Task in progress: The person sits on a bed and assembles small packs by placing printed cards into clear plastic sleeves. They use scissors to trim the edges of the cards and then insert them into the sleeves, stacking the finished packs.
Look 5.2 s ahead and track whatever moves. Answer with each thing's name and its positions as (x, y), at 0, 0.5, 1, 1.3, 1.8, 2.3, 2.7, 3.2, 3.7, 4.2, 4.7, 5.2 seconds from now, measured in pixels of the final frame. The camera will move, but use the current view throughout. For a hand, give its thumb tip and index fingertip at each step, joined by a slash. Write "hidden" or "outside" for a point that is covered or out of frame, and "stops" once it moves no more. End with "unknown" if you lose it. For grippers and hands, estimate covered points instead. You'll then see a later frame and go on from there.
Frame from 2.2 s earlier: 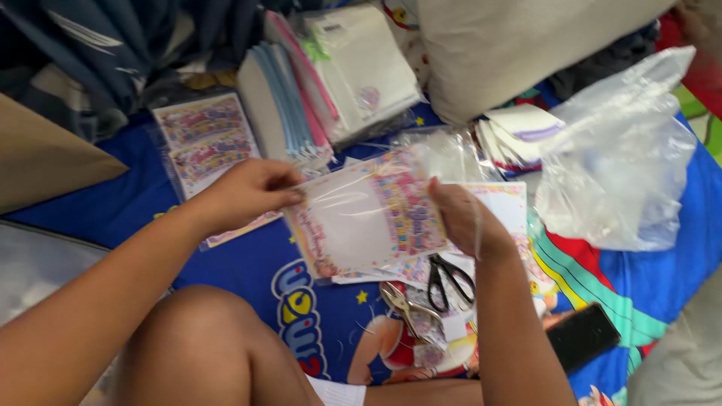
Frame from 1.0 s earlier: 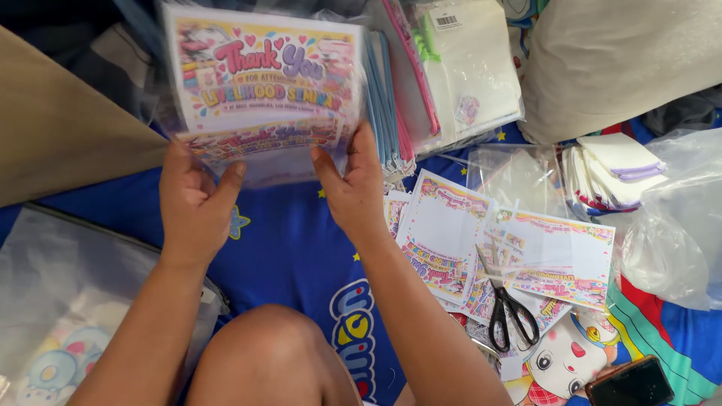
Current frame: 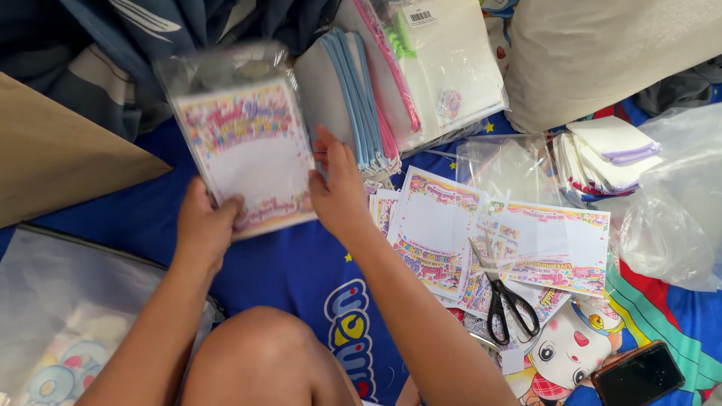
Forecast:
thank-you card in clear sleeve: (248, 158) (278, 205) (286, 208) stops
stack of sleeved cards: (240, 141) (254, 176) (271, 189) stops
printed thank-you card: (434, 230) (434, 230) (434, 230) (434, 230) (434, 230) (434, 230) (434, 230) (438, 241) (439, 260) (523, 260) (505, 275) (513, 270)
clear plastic sleeve: (521, 239) (521, 239) (521, 239) (529, 254) (518, 241) (494, 225) (478, 209) (476, 211) (471, 207) (490, 159) (501, 221) (494, 224)
left hand: (240, 199)/(229, 184) (293, 220)/(279, 177) (397, 277)/(410, 264) (464, 287)/(478, 269) (477, 253)/(464, 247) (465, 196)/(459, 173) (463, 206)/(466, 173) (456, 216)/(458, 196) (456, 220)/(463, 191) (472, 199)/(493, 174) (533, 272)/(512, 264) (518, 262)/(510, 265)
right hand: (313, 171)/(321, 126) (523, 275)/(525, 262) (536, 299)/(537, 282) (512, 300)/(509, 295) (469, 293)/(480, 286) (446, 288)/(461, 271) (431, 302)/(437, 279) (457, 298)/(453, 293) (443, 316)/(447, 312) (575, 285)/(584, 275) (516, 290)/(515, 277) (522, 286)/(547, 265)

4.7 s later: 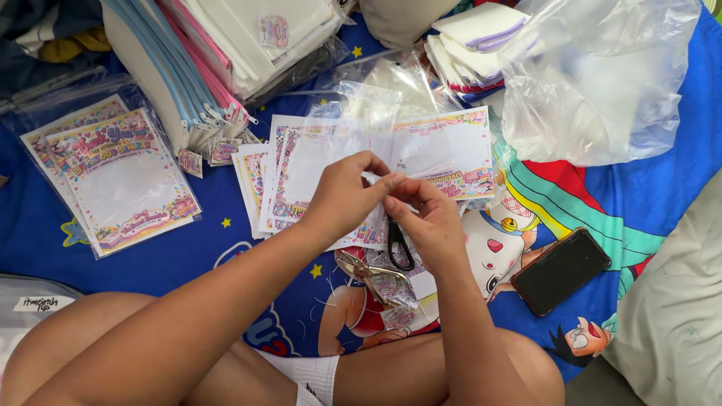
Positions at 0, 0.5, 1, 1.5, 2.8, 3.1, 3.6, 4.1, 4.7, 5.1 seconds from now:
printed thank-you card: (386, 192) (389, 184) (398, 191) (502, 156) (422, 188) (416, 191) (417, 185) (405, 180) (386, 173) (369, 158)
clear plastic sleeve: (361, 135) (360, 141) (363, 147) (358, 142) (355, 147) (349, 147) (351, 152) (352, 151) (359, 155) (357, 150)
left hand: (397, 179)/(385, 178) (388, 174)/(385, 180) (371, 192)/(378, 182) (354, 165)/(376, 118) (362, 188)/(379, 123) (354, 175)/(360, 114) (358, 184)/(379, 121) (362, 199)/(391, 135) (381, 210)/(410, 137) (401, 221)/(425, 147)
right hand: (392, 203)/(393, 191) (389, 196)/(417, 168) (408, 197)/(421, 192) (540, 198)/(552, 178) (448, 213)/(452, 207) (451, 217)/(453, 207) (445, 206)/(446, 192) (433, 199)/(431, 175) (418, 193)/(417, 182) (410, 188)/(414, 197)

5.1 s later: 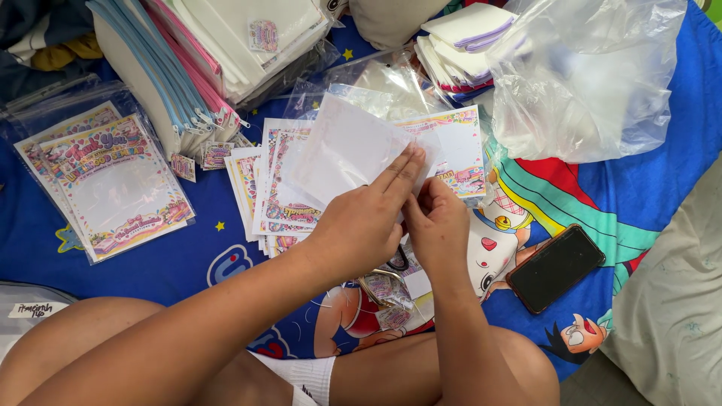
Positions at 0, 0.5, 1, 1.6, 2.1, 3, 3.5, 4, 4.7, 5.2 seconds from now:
printed thank-you card: (363, 160) (363, 165) (348, 159) (220, 139) (96, 197) (121, 182) (226, 187) (347, 191) (489, 185) (485, 208)
clear plastic sleeve: (350, 152) (355, 161) (346, 156) (218, 132) (96, 188) (124, 176) (226, 187) (331, 189) (344, 186) (331, 184)
left hand: (396, 223)/(418, 148) (398, 239)/(433, 160) (417, 243)/(450, 155) (181, 200)/(172, 147) (80, 175)/(91, 178) (93, 181)/(95, 160) (130, 168)/(128, 158) (241, 174)/(228, 113) (352, 219)/(333, 185) (376, 209)/(373, 192)
right hand: (404, 189)/(409, 198) (402, 197)/(406, 195) (398, 191)/(401, 187) (239, 148)/(230, 133) (120, 160)/(103, 144) (138, 144)/(137, 134) (328, 174)/(298, 150) (409, 206)/(402, 190) (562, 199)/(570, 186) (539, 236)/(547, 228)

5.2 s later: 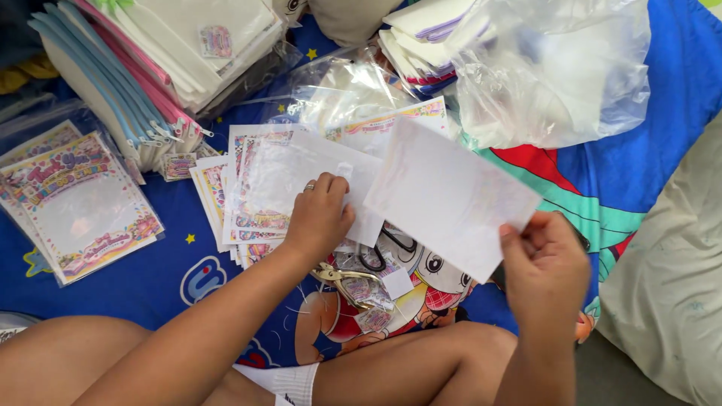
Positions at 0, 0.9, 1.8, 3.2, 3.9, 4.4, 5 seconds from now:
printed thank-you card: (451, 200) (419, 198) (402, 213) (397, 219) (396, 222) (388, 211) (387, 204)
clear plastic sleeve: (299, 186) (302, 184) (307, 186) (309, 188) (309, 189) (312, 188) (319, 187)
left hand: (348, 209)/(343, 191) (346, 208)/(341, 202) (346, 199)/(340, 198) (353, 215)/(355, 178) (353, 218)/(354, 177) (356, 218)/(352, 174) (362, 222)/(373, 173)
right hand: (506, 225)/(514, 217) (469, 221)/(475, 210) (444, 240)/(435, 226) (441, 241)/(436, 231) (434, 242)/(426, 229) (429, 219)/(441, 190) (427, 207)/(432, 182)

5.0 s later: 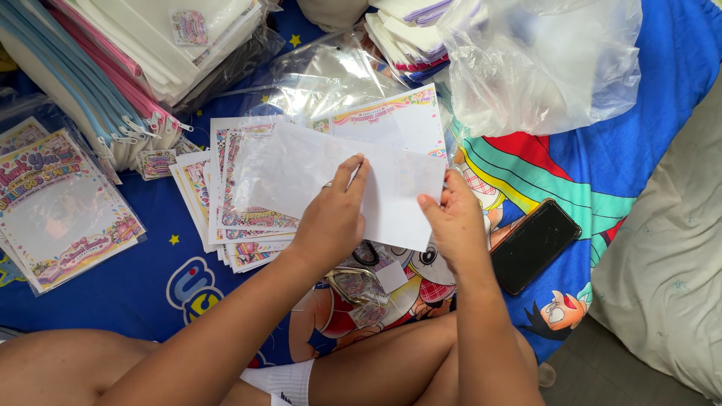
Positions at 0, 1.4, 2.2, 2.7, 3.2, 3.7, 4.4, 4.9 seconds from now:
printed thank-you card: (378, 194) (338, 184) (305, 193) (284, 192) (288, 148) (45, 211) (56, 221) (56, 221)
clear plastic sleeve: (305, 178) (321, 180) (315, 182) (294, 187) (293, 140) (72, 198) (50, 216) (50, 216)
clear plastic sleeve: hidden hidden hidden hidden hidden hidden (311, 88) (328, 68)
left hand: (352, 214)/(362, 162) (395, 236)/(409, 175) (230, 188)/(232, 112) (237, 230)/(227, 187) (158, 218)/(167, 169) (7, 234)/outside (282, 113)/(299, 94) (308, 27)/(320, 16)
right hand: (419, 197)/(424, 170) (404, 204)/(411, 195) (356, 170)/(341, 120) (304, 213)/(335, 157) (301, 173)/(316, 163) (135, 220)/(129, 180) (365, 209)/(354, 173) (376, 189)/(377, 160)

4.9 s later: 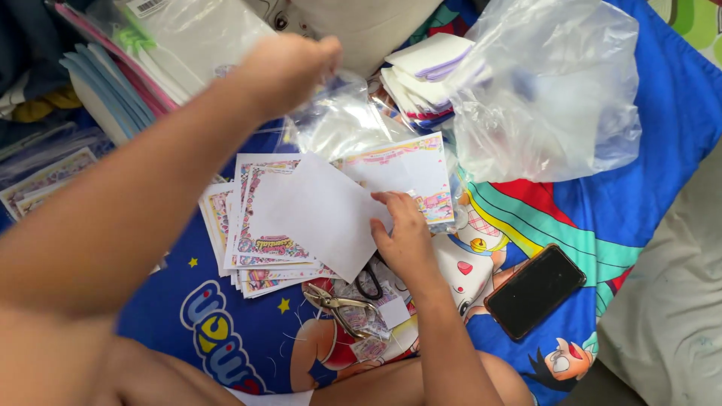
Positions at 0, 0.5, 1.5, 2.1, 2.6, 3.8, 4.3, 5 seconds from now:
printed thank-you card: (327, 214) (327, 214) (327, 214) (327, 214) (322, 218) (365, 187) (344, 203) (337, 222)
clear plastic sleeve: (333, 113) (275, 186) (308, 230) (287, 221) (206, 160) (250, 184) (240, 184) (235, 184)
left hand: (316, 79)/(326, 71) (185, 96)/(182, 97) (283, 227)/(288, 213) (247, 212)/(253, 198) (226, 216)/(189, 171) (266, 215)/(267, 171) (271, 210)/(263, 164) (267, 210)/(265, 163)
right hand: (375, 222)/(376, 195) (364, 220)/(362, 214) (328, 245)/(329, 213) (363, 245)/(350, 212) (377, 249)/(350, 229) (416, 243)/(418, 228) (385, 265)/(388, 247) (364, 269)/(364, 244)

